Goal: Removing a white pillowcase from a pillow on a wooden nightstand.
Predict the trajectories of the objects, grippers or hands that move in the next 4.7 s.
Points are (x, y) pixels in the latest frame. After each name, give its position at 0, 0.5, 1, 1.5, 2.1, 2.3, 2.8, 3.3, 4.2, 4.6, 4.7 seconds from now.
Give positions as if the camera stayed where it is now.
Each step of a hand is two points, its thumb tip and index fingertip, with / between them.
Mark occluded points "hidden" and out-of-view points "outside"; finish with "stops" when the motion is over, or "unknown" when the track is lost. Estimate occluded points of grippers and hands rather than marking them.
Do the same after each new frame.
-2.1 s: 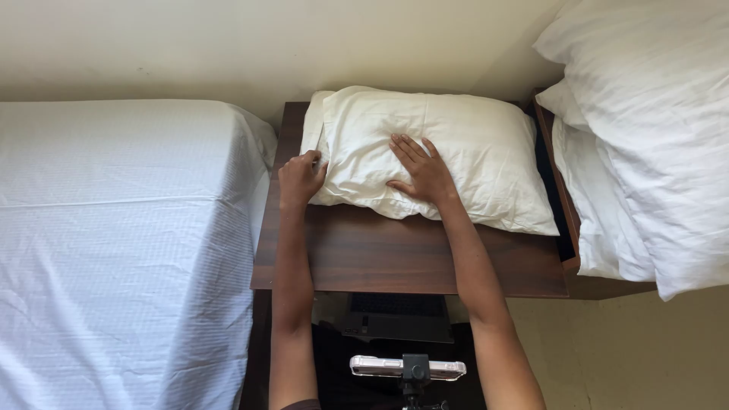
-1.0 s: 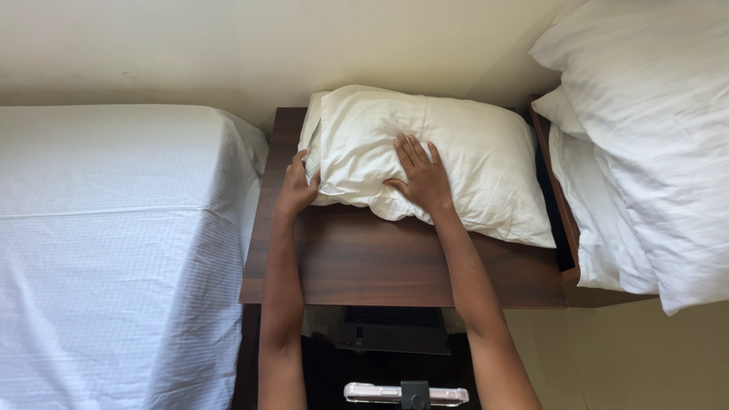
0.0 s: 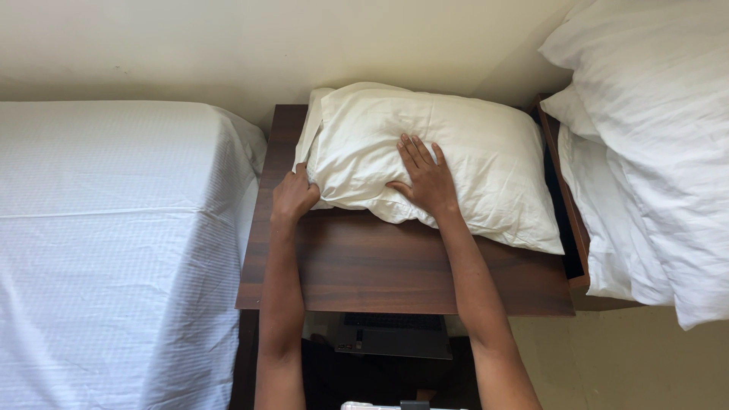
white pillowcase: (444, 158) (438, 161) (435, 162) (432, 167) (436, 170) (433, 169) (431, 170) (431, 171) (433, 171) stops
left hand: (308, 186)/(301, 165) (305, 187)/(298, 147) (323, 187)/(297, 137) (316, 181)/(316, 145) (322, 180)/(316, 173) (319, 183)/(316, 172) (315, 188)/(318, 169) (311, 184)/(323, 159) (314, 180)/(322, 165) stops
right hand: (385, 187)/(400, 143) (385, 186)/(401, 145) (389, 184)/(403, 148) (388, 186)/(404, 150) (338, 209)/(335, 170) (327, 202)/(322, 173) (347, 197)/(324, 179) (342, 197)/(347, 195) (333, 193)/(348, 196) (355, 187)/(353, 173) (359, 188)/(353, 172)

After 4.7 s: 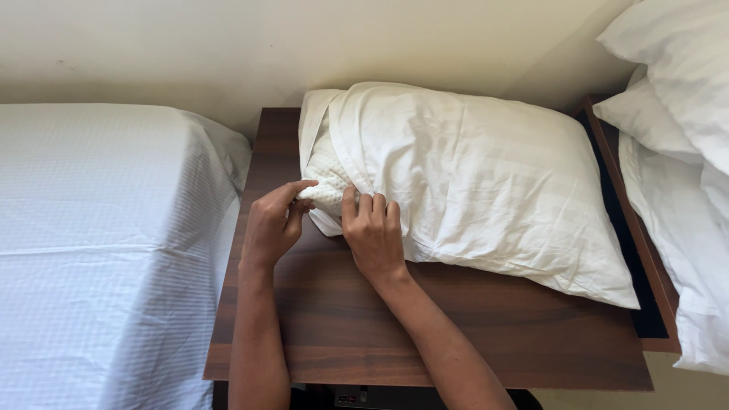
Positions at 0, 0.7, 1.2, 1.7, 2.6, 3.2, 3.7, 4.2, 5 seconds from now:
white textured pillow: (325, 180) (323, 181) (328, 186) (327, 192) (324, 202) (319, 206) (320, 205) (325, 204) (325, 219)
left hand: (304, 199)/(314, 181) (317, 196)/(298, 173) (327, 200)/(313, 210) (332, 225)/(304, 244) (317, 191)/(319, 177) (301, 190)/(301, 167) (309, 198)/(313, 172) (311, 194)/(311, 175) (299, 187)/(287, 161)
right hand: (363, 208)/(356, 188) (350, 220)/(337, 173) (345, 231)/(356, 170) (363, 218)/(364, 178) (339, 214)/(344, 201) (333, 226)/(340, 207) (333, 223)/(330, 187) (333, 218)/(347, 222) (336, 264)/(359, 263)

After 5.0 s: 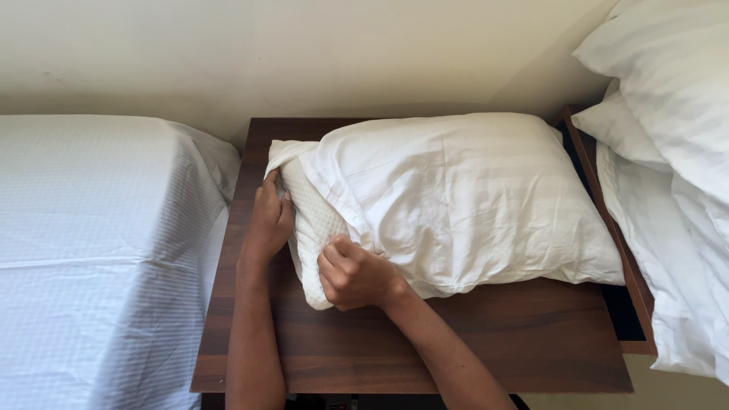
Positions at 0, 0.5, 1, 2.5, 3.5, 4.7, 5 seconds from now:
white pillowcase: (456, 203) (456, 202) (455, 203) (460, 205) (468, 204) stops
white textured pillow: (313, 225) (312, 225) (315, 231) (335, 244) stops
left hand: (287, 193)/(275, 167) (292, 203)/(274, 170) (284, 185)/(282, 167) (277, 176)/(297, 183) (292, 184)/(286, 176) (280, 182)/(296, 222) (320, 208)/(310, 223)
right hand: (324, 270)/(348, 269) (300, 312)/(340, 271) (313, 249)/(333, 209) (374, 211)/(357, 182) (377, 233)/(363, 178) (380, 230)/(358, 182) (379, 227)/(358, 180)

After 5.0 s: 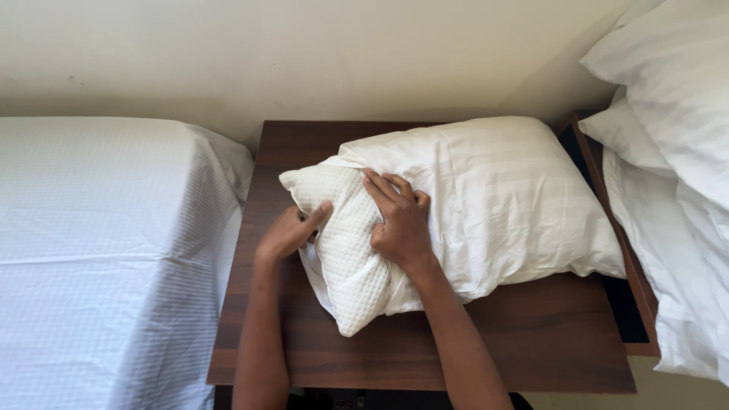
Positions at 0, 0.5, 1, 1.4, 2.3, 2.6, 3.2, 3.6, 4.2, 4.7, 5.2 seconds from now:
white pillowcase: (476, 207) (478, 207) (479, 206) (479, 207) (480, 192) (478, 196) stops
white textured pillow: (344, 239) (343, 230) (334, 206) (331, 204) (327, 173) stops
left hand: (329, 208)/(319, 223) (339, 245)/(301, 199) (323, 197)/(294, 198) (344, 226)/(320, 202) (323, 197)/(320, 215) (322, 198)/(318, 212) (315, 197)/(314, 208) (314, 197)/(310, 208) (314, 196)/(311, 206) (304, 195)/(304, 206) (309, 195)/(295, 210)
right hand: (387, 227)/(366, 181) (386, 227)/(370, 179) (359, 221)/(366, 177) (360, 216)/(370, 179) (327, 248)/(351, 187) (343, 237)/(356, 185) (348, 238)/(360, 181) (329, 239)/(376, 185) (352, 242)/(371, 183) (373, 230)/(363, 180) (378, 230)/(367, 179)

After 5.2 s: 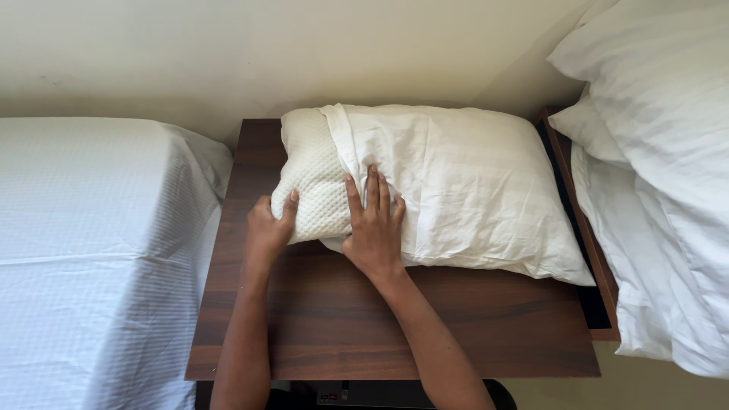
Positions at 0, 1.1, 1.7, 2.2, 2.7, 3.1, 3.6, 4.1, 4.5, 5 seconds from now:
white pillowcase: (453, 189) (458, 189) (457, 190) (466, 193) (463, 201) (465, 201) (475, 198) stops
white textured pillow: (313, 175) (316, 166) (317, 165) (323, 171) (326, 172) (322, 176) (331, 177) (329, 178) (330, 179) (333, 194)
left hand: (296, 192)/(283, 207) (330, 206)/(346, 181) (329, 198)/(342, 179) (326, 195)/(336, 181) (325, 222)/(335, 189) (327, 229)/(336, 211) (332, 229)/(339, 210) (327, 225)/(339, 214) (328, 224)/(338, 223) (349, 220)/(336, 210)
right hand: (363, 226)/(351, 176) (362, 224)/(360, 168) (369, 211)/(359, 168) (390, 220)/(374, 171) (373, 220)/(380, 182) (361, 210)/(378, 207) (400, 196)/(402, 198) (391, 199)/(376, 186) (390, 198)/(379, 189) (374, 196)/(371, 173)

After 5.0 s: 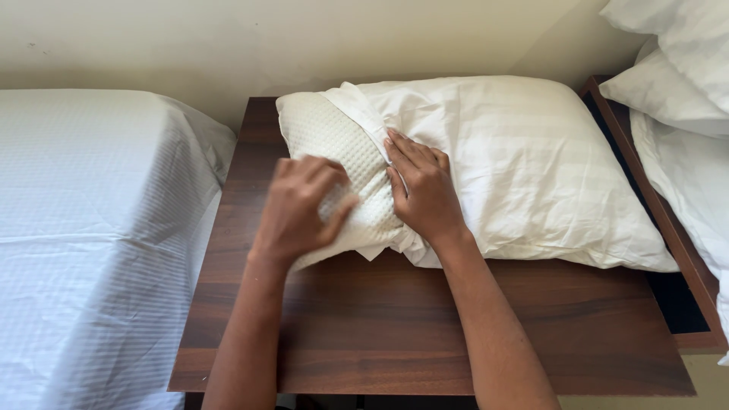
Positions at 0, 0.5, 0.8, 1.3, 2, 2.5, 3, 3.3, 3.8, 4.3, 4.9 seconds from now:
white textured pillow: (339, 171) (338, 181) (337, 197) (341, 206) (346, 223) (347, 230) (349, 237) (351, 238) (359, 226) (357, 222) (350, 214)
left hand: (359, 199)/(343, 189) (307, 163)/(304, 144) (271, 148)/(270, 150) (300, 156)/(292, 167) (310, 160)/(288, 140) (311, 178)/(287, 130) (311, 189)/(286, 127) (310, 191)/(299, 136) (307, 192)/(308, 147) (308, 174)/(283, 127) (300, 162)/(284, 137)
right hand: (389, 172)/(386, 143) (391, 171)/(387, 149) (397, 173)/(394, 167) (381, 170)/(394, 179) (372, 173)/(384, 165) (386, 177)/(332, 143) (358, 187)/(300, 127) (355, 154)/(332, 143) (412, 127)/(386, 120) (379, 147)/(355, 134) (408, 160)/(385, 142)

